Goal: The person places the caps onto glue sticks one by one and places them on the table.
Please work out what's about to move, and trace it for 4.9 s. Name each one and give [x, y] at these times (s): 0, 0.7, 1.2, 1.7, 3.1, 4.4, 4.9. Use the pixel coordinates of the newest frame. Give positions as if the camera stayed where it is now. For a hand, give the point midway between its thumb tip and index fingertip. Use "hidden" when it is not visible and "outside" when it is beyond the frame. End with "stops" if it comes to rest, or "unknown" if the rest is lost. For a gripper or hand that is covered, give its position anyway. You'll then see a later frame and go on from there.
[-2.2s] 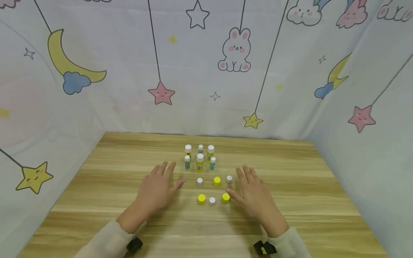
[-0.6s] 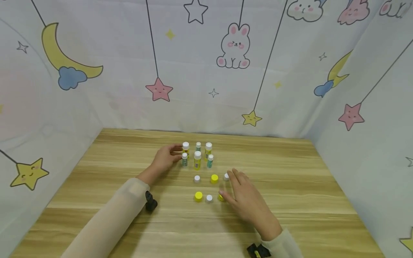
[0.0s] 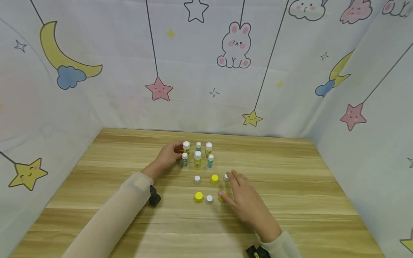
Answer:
yellow glue stick: [187, 149] [185, 149] [184, 149] [176, 155] [179, 167] [185, 170] [186, 171]
yellow glue stick cap: [221, 197] [221, 197] [221, 197] [221, 197] [224, 196] [220, 183] [221, 178]
left hand: [183, 149] [183, 150] [182, 150] [176, 153] [179, 165] [183, 172] [184, 172]
right hand: [220, 181] [219, 179] [217, 180] [216, 188] [216, 196] [216, 183] [216, 178]

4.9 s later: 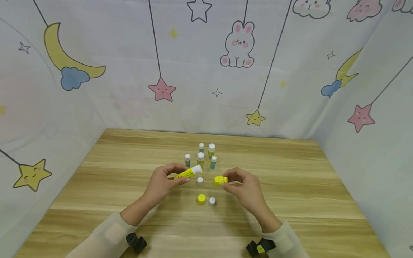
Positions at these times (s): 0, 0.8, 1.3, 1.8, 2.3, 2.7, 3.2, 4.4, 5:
yellow glue stick: [188, 173] [192, 176] [194, 177] [195, 178] [196, 178] [197, 179] [198, 179] stops
left hand: [186, 174] [191, 176] [193, 177] [194, 177] [195, 177] [197, 178] [197, 179] [199, 178] [201, 179]

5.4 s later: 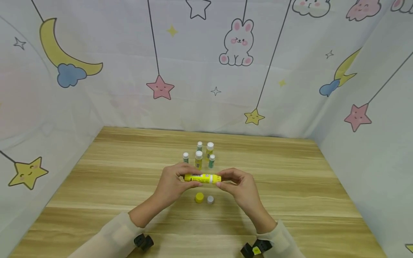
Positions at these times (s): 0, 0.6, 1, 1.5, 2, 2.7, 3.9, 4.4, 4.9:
yellow glue stick: [200, 178] [200, 178] [201, 178] [201, 178] [201, 178] [200, 178] [232, 174] [255, 169] [273, 168]
yellow glue stick cap: [217, 179] [216, 178] [216, 178] [216, 177] [215, 178] [215, 178] [246, 170] [266, 165] [282, 162]
right hand: [213, 178] [212, 178] [212, 177] [212, 177] [211, 178] [210, 177] [241, 168] [259, 163] [275, 161]

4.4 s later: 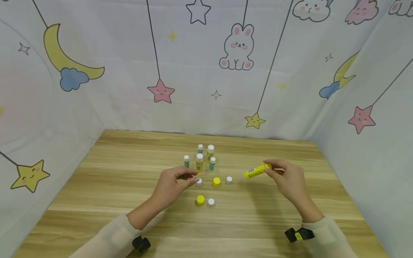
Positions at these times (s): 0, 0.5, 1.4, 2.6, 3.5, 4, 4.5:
yellow glue stick: [256, 171] [274, 170] [301, 170] [303, 169] stops
yellow glue stick cap: [267, 167] [283, 164] [309, 163] stops
left hand: [196, 176] [195, 176] [193, 176] [195, 169] [196, 164] [198, 161] [199, 160]
right hand: [260, 165] [276, 163] [300, 161] [302, 159] [255, 173] [235, 177] [229, 178]

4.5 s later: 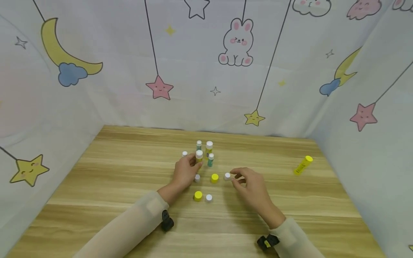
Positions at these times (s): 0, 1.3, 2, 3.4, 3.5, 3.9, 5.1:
yellow glue stick: [199, 158] [199, 162] [197, 167] [196, 169] [195, 169] [196, 170] [197, 173]
yellow glue stick cap: [215, 178] [215, 178] [216, 178] [216, 180] [217, 180] [218, 180] [224, 173]
left hand: [197, 157] [198, 163] [197, 167] [192, 172] stops
right hand: [227, 175] [216, 178] [212, 176] [210, 179] [211, 180] [212, 181] [220, 173]

